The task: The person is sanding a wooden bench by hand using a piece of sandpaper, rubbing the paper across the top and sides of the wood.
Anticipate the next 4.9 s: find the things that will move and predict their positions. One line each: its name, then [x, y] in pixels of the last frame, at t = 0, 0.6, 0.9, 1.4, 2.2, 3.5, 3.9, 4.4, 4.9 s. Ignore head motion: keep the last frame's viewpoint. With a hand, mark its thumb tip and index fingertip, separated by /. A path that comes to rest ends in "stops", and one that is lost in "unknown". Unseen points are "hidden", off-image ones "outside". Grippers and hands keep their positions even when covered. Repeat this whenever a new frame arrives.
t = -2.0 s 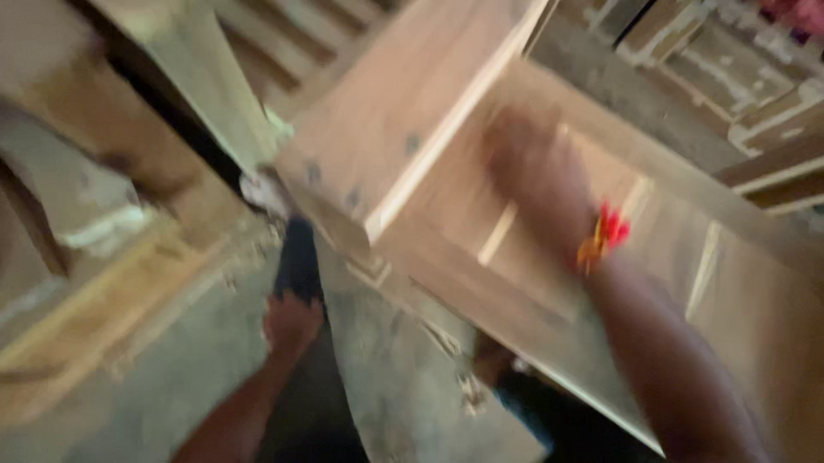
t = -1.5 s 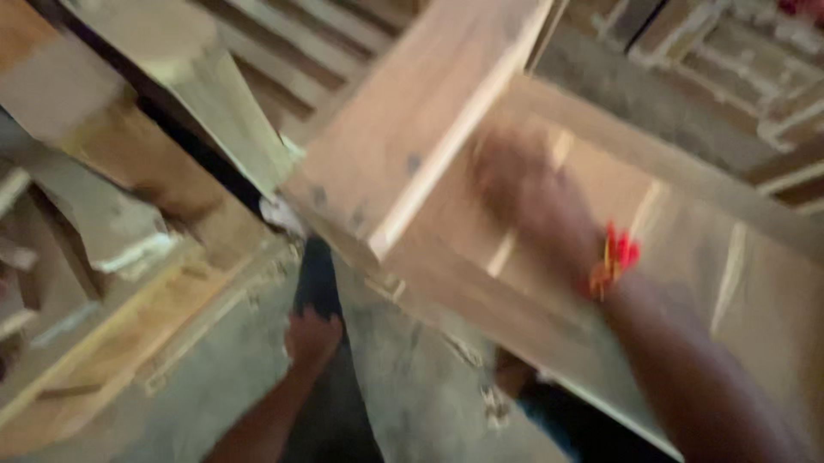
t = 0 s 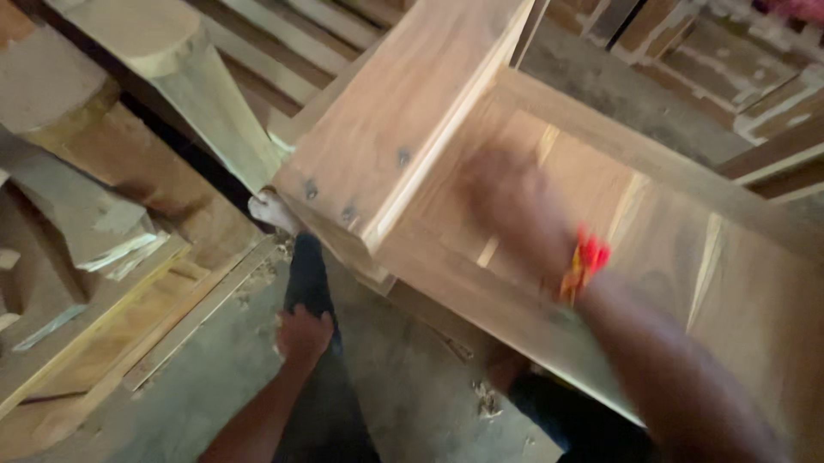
small brown sandpaper piece: [493, 165] [491, 165] [514, 147] [517, 187] [556, 192] [651, 172] [651, 176] [638, 184] [635, 181]
right hand: [478, 189]/[475, 164] [483, 194]/[475, 169] [488, 195]/[491, 161] [482, 207]/[495, 171] [534, 220]/[538, 190] [595, 196]/[607, 168] [597, 201]/[606, 176] [586, 205]/[608, 169] [579, 206]/[608, 167]

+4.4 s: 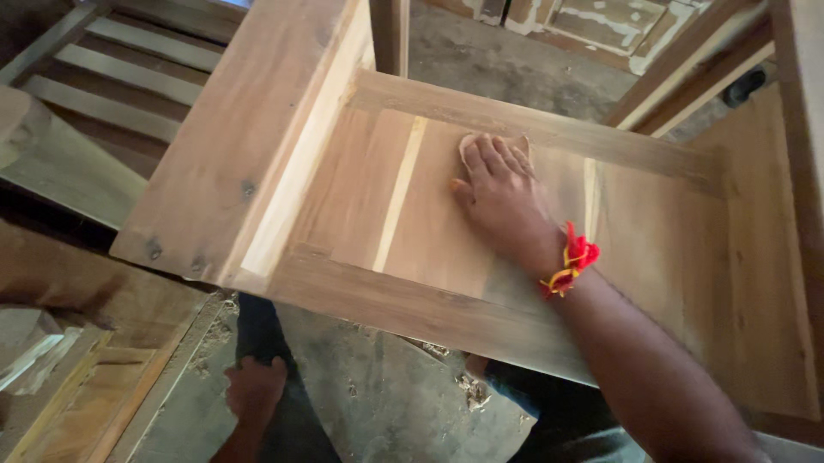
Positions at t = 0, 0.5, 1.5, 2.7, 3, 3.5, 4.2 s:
small brown sandpaper piece: [496, 152] [495, 149] [506, 157] [542, 160] [552, 146] [570, 165] [579, 171]
right hand: [457, 184]/[467, 144] [454, 186]/[468, 142] [486, 193]/[479, 159] [527, 185]/[523, 175] [552, 177]/[541, 159] [553, 199]/[546, 169] [558, 194]/[558, 163]

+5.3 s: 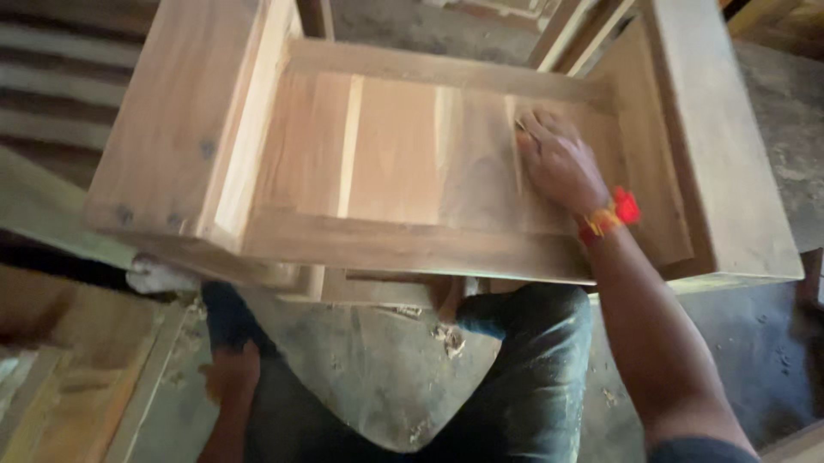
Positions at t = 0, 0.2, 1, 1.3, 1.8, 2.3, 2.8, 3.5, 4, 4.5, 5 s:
small brown sandpaper piece: [543, 125] [547, 105] [578, 176] [594, 115] [607, 173] [608, 170] [601, 101] [590, 107] [577, 130] [568, 169] [553, 152]
right hand: [524, 140]/[525, 119] [522, 126]/[522, 102] [561, 191]/[562, 166] [570, 128]/[574, 111] [585, 198]/[589, 186] [593, 190]/[595, 172] [583, 106]/[586, 95] [576, 118]/[576, 103] [564, 146]/[567, 129] [556, 181]/[553, 158] [539, 167]/[537, 145]

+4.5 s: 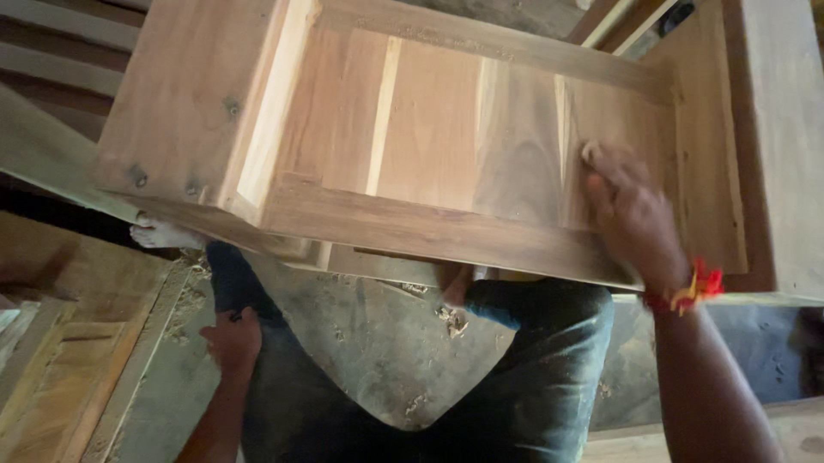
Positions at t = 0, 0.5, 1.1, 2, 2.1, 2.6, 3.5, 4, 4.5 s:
small brown sandpaper piece: [610, 159] [595, 139] [568, 110] [529, 151] [533, 92] [507, 147] [478, 51] [468, 98] [450, 154]
right hand: [596, 172]/[594, 146] [578, 155]/[578, 130] [552, 137]/[550, 110] [513, 174]/[510, 144] [513, 114]/[512, 89] [496, 171]/[491, 140] [457, 78]/[453, 53] [450, 127]/[445, 100] [428, 185]/[421, 153]

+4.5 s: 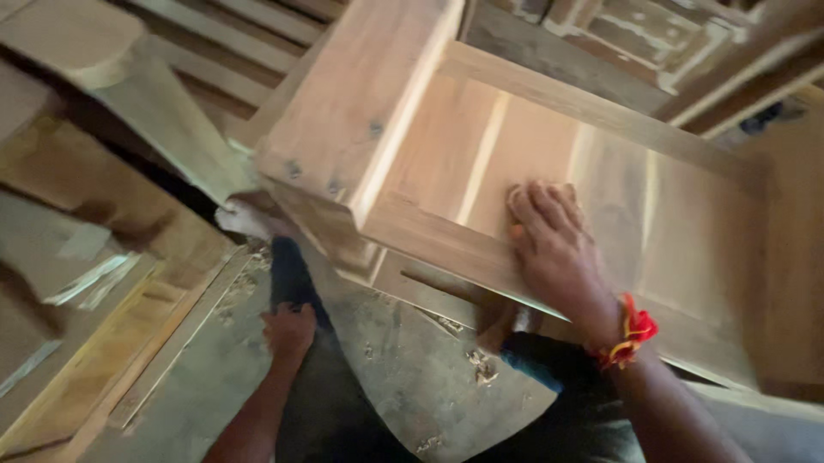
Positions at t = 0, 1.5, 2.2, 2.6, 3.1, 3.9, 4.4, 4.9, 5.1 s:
small brown sandpaper piece: [541, 198] [500, 112] [473, 82] [457, 179] [460, 130] [590, 113] [516, 77] [697, 170] [620, 131]
right hand: [513, 222]/[512, 193] [477, 138]/[474, 117] [449, 102]/[448, 84] [435, 207]/[431, 175] [436, 159]/[437, 134] [569, 140]/[565, 120] [488, 108]/[493, 86] [668, 174]/[671, 173] [611, 158]/[612, 147]

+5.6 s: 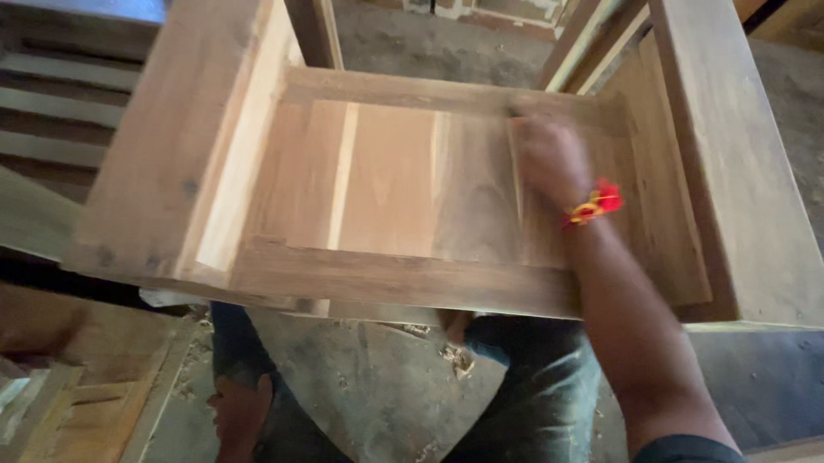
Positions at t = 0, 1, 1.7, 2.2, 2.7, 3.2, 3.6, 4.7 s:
small brown sandpaper piece: [530, 116] [575, 104] [578, 107] [533, 101] [534, 97] [548, 94] [494, 94] [499, 98]
left hand: [267, 381]/[216, 381] [267, 376]/[226, 381] [262, 363]/[225, 367] [259, 370]/[225, 381] [258, 368]/[221, 378] [257, 369]/[219, 379] [258, 368]/[225, 375] [262, 374]/[237, 381]
right hand: [525, 131]/[523, 123] [548, 108]/[557, 94] [566, 114]/[567, 122] [530, 121]/[526, 114] [517, 119]/[514, 103] [535, 112]/[531, 105] [488, 117]/[484, 105] [497, 128]/[488, 115]

